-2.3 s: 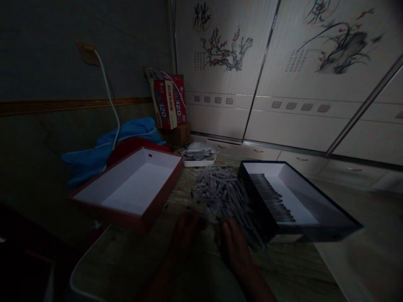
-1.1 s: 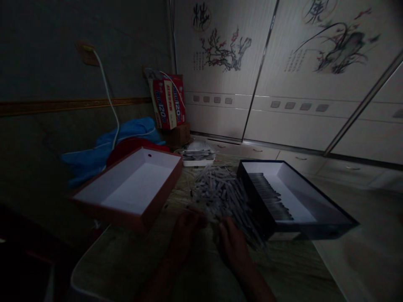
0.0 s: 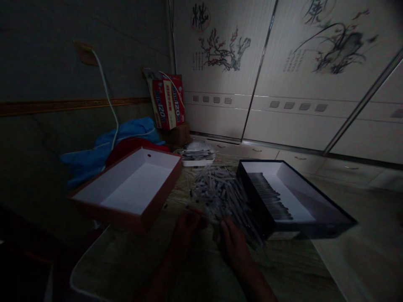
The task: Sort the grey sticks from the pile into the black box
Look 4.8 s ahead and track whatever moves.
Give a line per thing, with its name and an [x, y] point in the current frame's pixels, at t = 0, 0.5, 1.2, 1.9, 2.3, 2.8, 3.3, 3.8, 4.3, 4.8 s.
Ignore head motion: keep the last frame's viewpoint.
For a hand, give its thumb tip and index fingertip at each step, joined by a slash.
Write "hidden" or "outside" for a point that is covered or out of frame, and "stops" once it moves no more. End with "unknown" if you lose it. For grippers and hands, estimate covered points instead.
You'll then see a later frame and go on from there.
grey pen-like stick: [205, 216] [205, 215] [205, 215] [205, 215] [204, 218] [210, 228] [212, 231] [222, 222] [222, 222] [213, 227]
left hand: [200, 214]/[200, 215] [200, 214]/[200, 214] [199, 213]/[199, 214] [198, 214]/[198, 214] [201, 216]/[200, 216] [208, 225]/[206, 223] [212, 234]/[213, 228] [206, 213]/[210, 215] [205, 213]/[210, 211] [191, 202]/[195, 203]
right hand: [222, 224]/[219, 234] [222, 224]/[219, 234] [221, 224]/[219, 228] [222, 223]/[219, 233] [219, 225]/[215, 227] [216, 236]/[212, 235] [217, 239]/[215, 244] [228, 233]/[224, 240] [229, 232]/[225, 240] [221, 239]/[217, 238]

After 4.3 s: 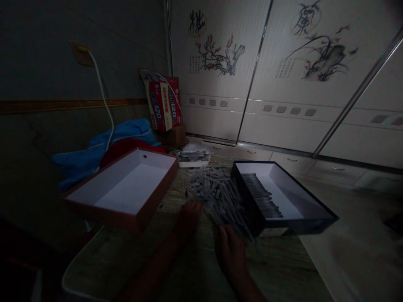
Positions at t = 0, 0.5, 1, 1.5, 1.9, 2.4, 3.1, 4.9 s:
grey pen-like stick: [216, 221] [207, 226] [204, 228] [206, 230] [203, 229] [200, 229] [209, 231] [205, 229]
left hand: [200, 212]/[205, 210] [186, 201]/[190, 203] [189, 210]/[190, 211] [196, 217]/[196, 217] [193, 214]/[194, 214] [193, 214]/[194, 215] [201, 223]/[201, 225] [197, 215]/[197, 224]
right hand: [223, 230]/[219, 238] [215, 236]/[211, 236] [212, 237]/[208, 238] [212, 239]/[213, 242] [207, 237]/[211, 244] unknown

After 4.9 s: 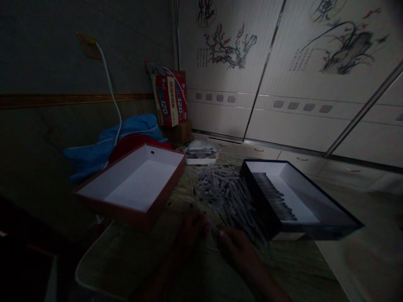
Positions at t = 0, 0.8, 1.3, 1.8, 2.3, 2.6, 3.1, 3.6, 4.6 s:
left hand: [208, 215]/[206, 223] [207, 216]/[208, 227] [209, 216]/[207, 225] [208, 216]/[209, 224] [211, 217]/[212, 228] [209, 215]/[216, 219] [211, 220]/[213, 223] stops
right hand: [220, 231]/[220, 247] [220, 235]/[220, 249] [219, 236]/[220, 244] [220, 234]/[219, 245] [224, 236]/[225, 252] [231, 234]/[229, 252] [221, 237]/[217, 251] [219, 236]/[215, 252] [223, 236]/[217, 252]

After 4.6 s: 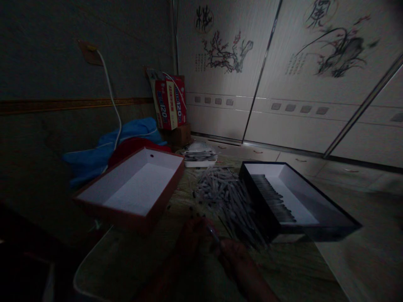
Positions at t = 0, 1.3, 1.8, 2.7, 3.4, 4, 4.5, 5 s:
grey pen-like stick: [215, 236] [228, 224] [276, 196] hidden hidden hidden hidden hidden
grey pen-like stick: hidden hidden hidden hidden hidden [218, 236] [202, 215] [194, 214]
left hand: [208, 220]/[212, 226] [205, 217]/[209, 213] [210, 216]/[211, 215] [210, 217]/[211, 217] [211, 228]/[214, 227] [212, 234]/[218, 220] [209, 224]/[210, 217] [201, 214]/[204, 216]
right hand: [223, 239]/[217, 255] [240, 231]/[233, 233] [290, 200]/[286, 204] [280, 181]/[274, 181] [239, 239]/[238, 238] [231, 251]/[233, 255] [233, 232]/[232, 234] [225, 223]/[223, 226]

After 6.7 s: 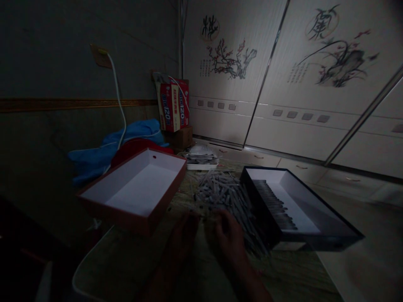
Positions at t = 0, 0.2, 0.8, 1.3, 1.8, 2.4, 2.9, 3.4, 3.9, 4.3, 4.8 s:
grey pen-like stick: [194, 213] [192, 213] [198, 215] [205, 218] [205, 220] stops
left hand: [191, 216]/[190, 213] [190, 216]/[189, 213] [199, 216]/[198, 217] [205, 217]/[204, 219] [205, 218]/[204, 220] stops
right hand: [218, 222]/[212, 218] [213, 223]/[207, 224] [222, 231]/[219, 231] [222, 235]/[220, 232] [221, 235]/[220, 231] [223, 233]/[221, 234] [224, 233]/[219, 240] [225, 234]/[220, 242] [225, 233]/[221, 243] [225, 234]/[221, 244] [224, 234]/[220, 238]

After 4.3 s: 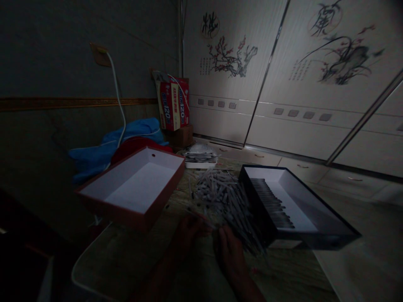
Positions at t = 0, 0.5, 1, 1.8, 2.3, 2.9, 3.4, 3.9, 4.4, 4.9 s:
grey pen-like stick: [204, 220] [204, 220] [204, 220] [204, 220] [210, 224] [228, 220] [209, 224] [208, 226] stops
left hand: [203, 218]/[203, 219] [203, 218]/[203, 219] [202, 218]/[203, 219] [204, 219]/[204, 221] [209, 227]/[210, 225] [211, 216]/[215, 219] [194, 207]/[195, 202] [199, 210]/[199, 207] [200, 212]/[201, 210] [201, 213]/[205, 218]
right hand: [221, 232]/[217, 241] [220, 232]/[216, 236] [219, 232]/[216, 238] [220, 233]/[216, 242] [219, 236]/[213, 227] [234, 226]/[231, 224] [218, 237]/[212, 234] [216, 238]/[212, 238] [214, 240]/[214, 243] [213, 239]/[214, 246]

